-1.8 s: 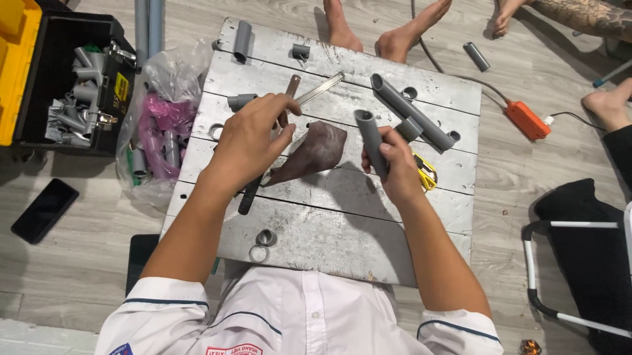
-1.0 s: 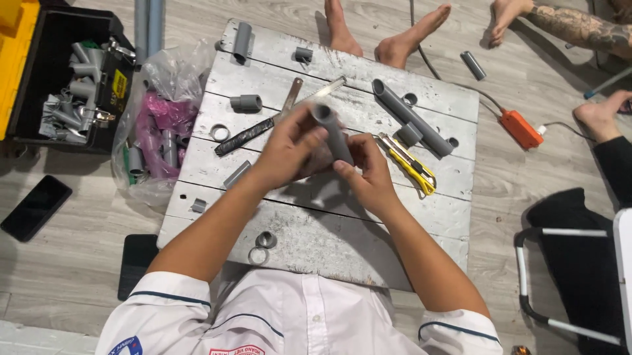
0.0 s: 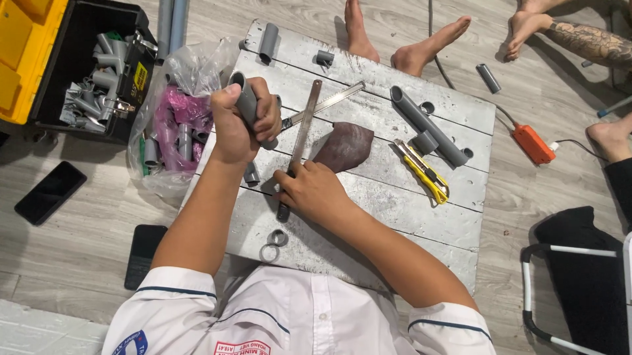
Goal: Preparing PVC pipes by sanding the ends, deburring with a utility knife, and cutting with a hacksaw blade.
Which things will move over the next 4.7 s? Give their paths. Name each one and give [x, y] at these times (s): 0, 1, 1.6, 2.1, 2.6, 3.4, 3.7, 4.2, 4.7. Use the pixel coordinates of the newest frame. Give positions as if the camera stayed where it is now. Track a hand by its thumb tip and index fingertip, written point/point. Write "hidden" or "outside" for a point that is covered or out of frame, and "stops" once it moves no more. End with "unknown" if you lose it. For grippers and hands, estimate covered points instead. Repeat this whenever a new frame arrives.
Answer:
grey PVC pipe with angled end: [252, 108] [333, 149] [336, 153] [338, 156] [355, 168] [342, 150] [351, 160] [346, 142] [330, 137]
dark rusty hacksaw blade: [300, 148] [411, 110] [406, 114] [410, 107] [429, 108] [408, 107] [415, 107] [408, 113] [402, 115]
left hand: [232, 85]/[257, 114] [335, 136]/[342, 137] [340, 148]/[346, 144] [344, 147]/[349, 141] [360, 163]/[360, 157] [346, 141]/[345, 137] [357, 153]/[355, 148] [352, 135]/[344, 131] [336, 131]/[331, 124]
right hand: [278, 195]/[277, 173] [387, 179]/[385, 170] [379, 180]/[377, 174] [376, 180]/[371, 173] [385, 173]/[379, 176] [377, 173]/[372, 184] [384, 171]/[375, 180] [377, 175]/[371, 184] [376, 181]/[373, 193]

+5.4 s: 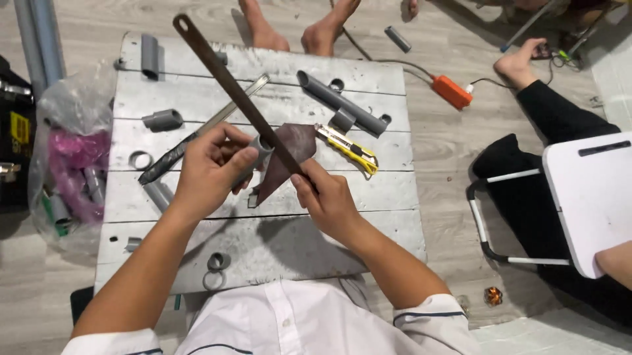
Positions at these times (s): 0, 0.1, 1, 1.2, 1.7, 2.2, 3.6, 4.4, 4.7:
grey PVC pipe with angled end: [254, 157] [260, 159] [236, 158] [252, 159] [248, 160] [240, 155] [226, 151] [195, 136] [206, 135]
dark rusty hacksaw blade: [247, 106] [252, 106] [237, 111] [239, 110] [236, 110] [231, 111] [226, 120] [225, 133] [234, 134]
left hand: [254, 149]/[251, 143] [259, 154]/[256, 150] [240, 142]/[233, 140] [249, 156]/[240, 151] [250, 157]/[243, 151] [239, 158]/[232, 148] [229, 154]/[222, 144] [191, 135]/[186, 126] [211, 141]/[203, 131]
right hand: [294, 175]/[295, 189] [292, 171]/[293, 185] [291, 177]/[295, 184] [292, 177]/[296, 184] [288, 181]/[292, 187] [285, 183]/[291, 195] [284, 184]/[288, 196] [288, 195]/[294, 203] [289, 190]/[294, 204]

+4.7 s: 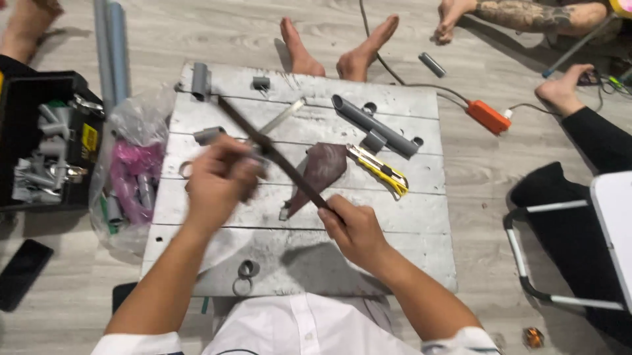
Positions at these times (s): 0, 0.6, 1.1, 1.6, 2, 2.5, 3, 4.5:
grey PVC pipe with angled end: [252, 156] [268, 170] [261, 156] [254, 154] [285, 176] [280, 176] [277, 174] [257, 167]
dark rusty hacksaw blade: [275, 156] [264, 138] [275, 150] [274, 155] [263, 127] [252, 126] [260, 136] [256, 151]
left hand: [256, 161]/[249, 152] [271, 172]/[264, 162] [259, 162]/[254, 152] [252, 162]/[248, 150] [287, 181]/[282, 171] [282, 183]/[271, 168] [277, 182]/[269, 172] [260, 172]/[252, 165]
right hand: [321, 209]/[324, 222] [318, 205]/[323, 213] [325, 207]/[330, 220] [323, 208]/[327, 219] [317, 196]/[321, 209] [307, 194]/[313, 208] [317, 200]/[325, 214] [313, 201]/[318, 212]

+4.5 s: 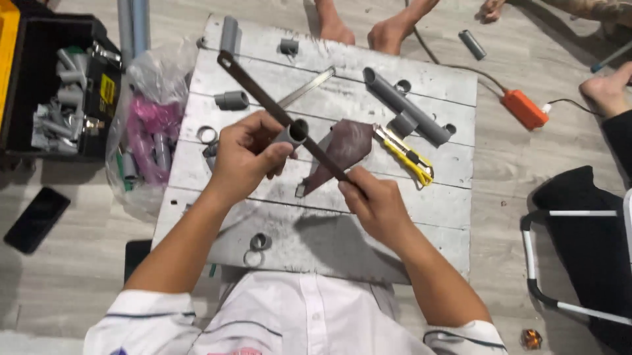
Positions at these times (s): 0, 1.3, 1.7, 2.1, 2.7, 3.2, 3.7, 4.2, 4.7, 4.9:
grey PVC pipe with angled end: [287, 139] [262, 141] [262, 141] [267, 139] [318, 158] [327, 150] [321, 160] [294, 147] [295, 160] [251, 139]
dark rusty hacksaw blade: [287, 122] [308, 146] [302, 152] [300, 154] [303, 101] [308, 83] [305, 107] [297, 126] [275, 119] [279, 143]
left hand: [290, 146]/[283, 137] [260, 144]/[266, 137] [262, 146]/[267, 138] [268, 145]/[268, 139] [326, 168]/[318, 152] [338, 160]/[332, 145] [331, 166]/[326, 154] [303, 154]/[295, 140] [303, 175]/[289, 161] [259, 148]/[248, 136]
right hand: [342, 181]/[345, 194] [352, 201]/[354, 212] [350, 200]/[351, 210] [348, 202]/[352, 214] [347, 182]/[351, 194] [360, 170]/[361, 188] [356, 182]/[359, 195] [351, 186]/[357, 197] [333, 181]/[339, 189] [337, 188]/[341, 196]

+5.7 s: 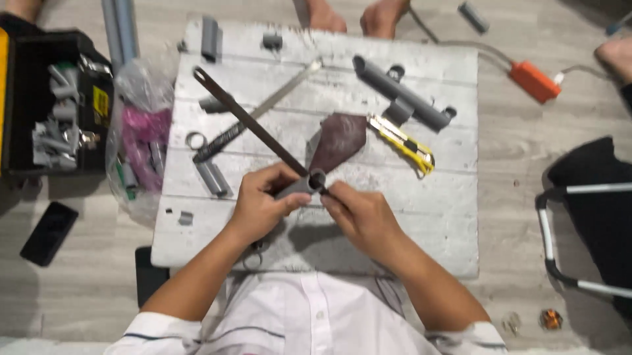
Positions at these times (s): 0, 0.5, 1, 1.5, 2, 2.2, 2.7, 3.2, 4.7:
grey PVC pipe with angled end: [301, 187] [272, 172] [245, 150] [271, 153] [288, 164] [290, 162] [282, 154] [250, 135] [256, 135]
dark rusty hacksaw blade: [263, 134] [281, 150] [282, 169] [284, 150] [271, 130] [265, 124] [264, 125] [270, 141] [279, 130]
left hand: [315, 200]/[304, 186] [285, 176]/[281, 164] [246, 158]/[240, 152] [279, 165]/[269, 151] [296, 174]/[287, 162] [300, 173]/[287, 162] [292, 159]/[282, 154] [253, 137]/[244, 134] [262, 129]/[259, 135]
right hand: [325, 197]/[327, 205] [333, 202]/[337, 211] [334, 214]/[338, 225] [336, 205]/[346, 216] [329, 195]/[336, 206] [323, 186]/[330, 198] [330, 179]/[331, 191] [334, 190]/[339, 204] [337, 187]/[341, 201]

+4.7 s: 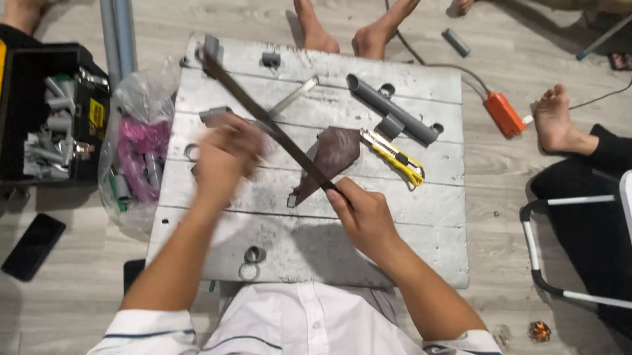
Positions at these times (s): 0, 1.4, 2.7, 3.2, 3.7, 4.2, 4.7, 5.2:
grey PVC pipe with angled end: [249, 138] [263, 146] [293, 154] [302, 148] [290, 147] [298, 148] [294, 147] [294, 152]
dark rusty hacksaw blade: [275, 132] [354, 140] [361, 139] stops
maroon sandpaper piece: [331, 158] [331, 158] [307, 136] [287, 151] [318, 127] [351, 120] [347, 170] [347, 170]
left hand: [255, 133]/[252, 139] [267, 134]/[268, 122] [295, 172]/[305, 127] [301, 174]/[313, 127] [294, 157]/[288, 137] [295, 157]/[293, 142] [295, 157]/[301, 127] [300, 154]/[299, 144]
right hand: [330, 189]/[333, 203] [368, 179]/[368, 182] [310, 140]/[314, 146] [300, 156]/[309, 162] [328, 138]/[329, 143] [349, 121]/[346, 122] [358, 149]/[366, 147] [361, 161]/[366, 153]

